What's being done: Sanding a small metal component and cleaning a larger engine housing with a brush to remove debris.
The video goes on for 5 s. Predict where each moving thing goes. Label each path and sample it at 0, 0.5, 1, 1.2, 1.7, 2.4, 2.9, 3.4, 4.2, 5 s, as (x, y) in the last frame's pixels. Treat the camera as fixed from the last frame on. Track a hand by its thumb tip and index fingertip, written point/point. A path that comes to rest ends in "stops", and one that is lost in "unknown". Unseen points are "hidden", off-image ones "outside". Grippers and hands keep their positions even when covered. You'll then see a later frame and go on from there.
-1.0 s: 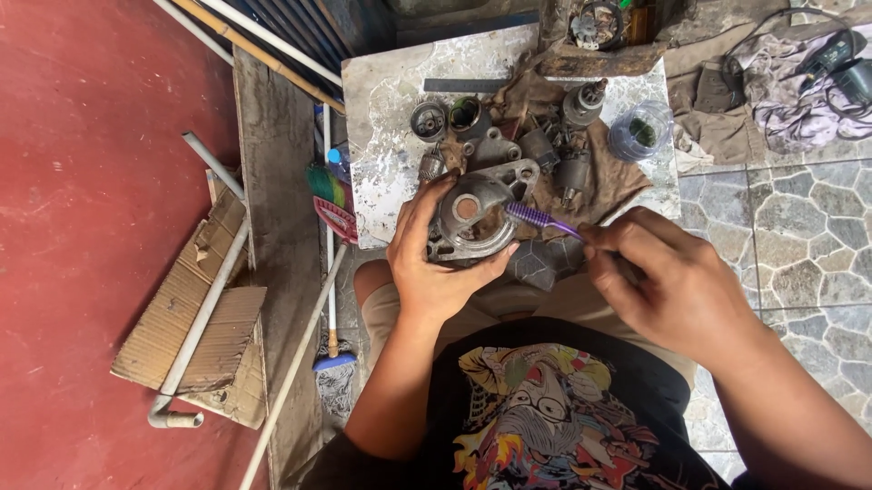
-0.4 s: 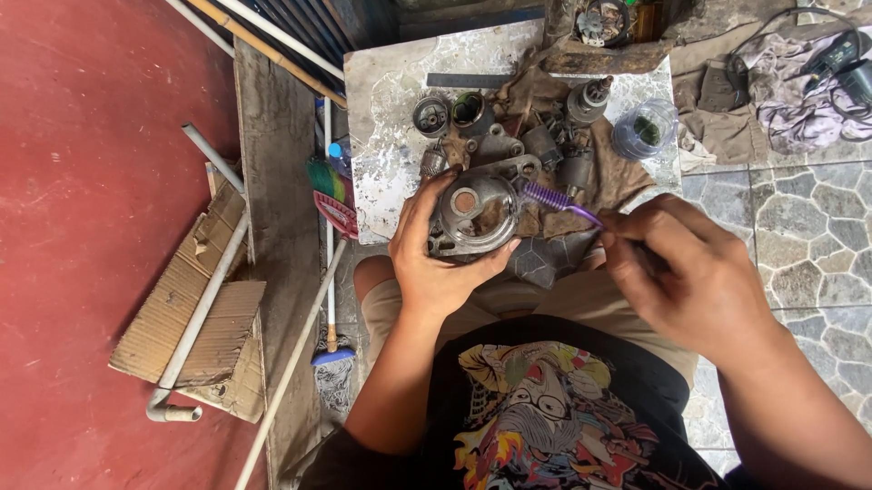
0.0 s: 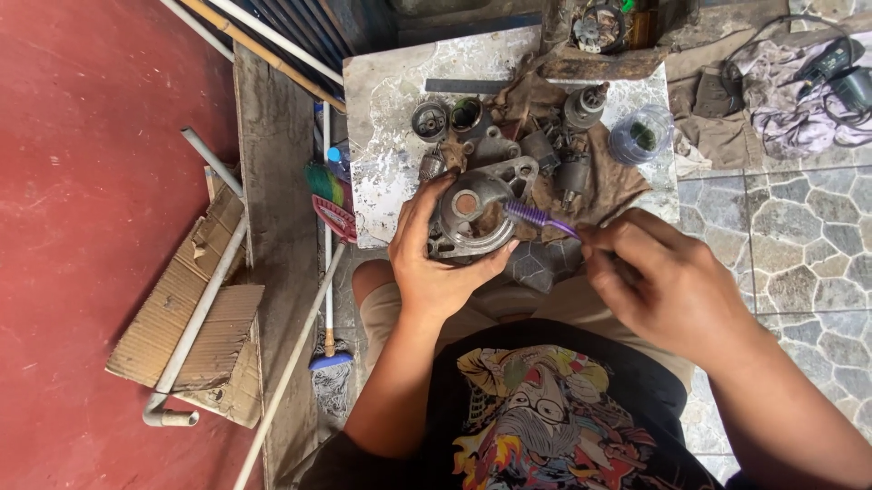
gray metal starter motor housing: (477, 212) (476, 212) (472, 214) (471, 215) (470, 215) (475, 219) (493, 232) (495, 240) (506, 255) (490, 238)
purple toothbrush: (556, 223) (554, 225) (551, 221) (553, 217) (562, 215) (559, 227) (580, 193) (578, 207) (536, 213) (566, 216)
left hand: (506, 242)/(446, 180) (506, 243)/(449, 182) (502, 242)/(445, 182) (503, 244)/(445, 184) (502, 242)/(442, 183) (502, 247)/(445, 190) (511, 258)/(475, 212) (510, 264)/(478, 220) (513, 282)/(494, 240) (512, 265)/(469, 219)
right hand: (597, 259)/(601, 260) (591, 262)/(596, 260) (583, 258)/(586, 251) (591, 251)/(595, 249) (599, 246)/(603, 250) (603, 254)/(594, 244) (629, 226)/(627, 221) (624, 232)/(624, 233) (585, 232)/(588, 230) (608, 244)/(611, 246)

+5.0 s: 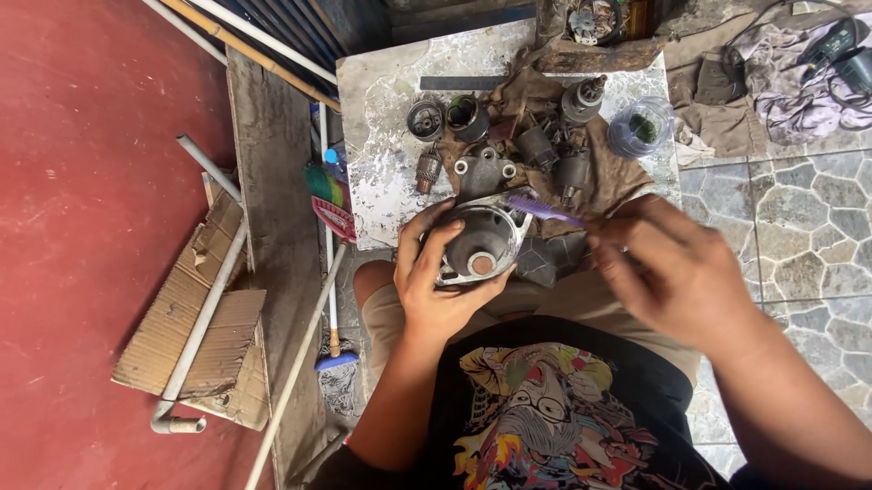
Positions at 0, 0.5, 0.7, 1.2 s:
purple toothbrush: (559, 216) (584, 200) (553, 237) (550, 250)
left hand: (506, 266)/(459, 223) (503, 264)/(453, 221) (501, 264)/(448, 217) (499, 259)/(442, 213)
right hand: (601, 243)/(604, 245) (620, 226)/(624, 222) (594, 267)/(592, 258) (592, 276)/(586, 263)

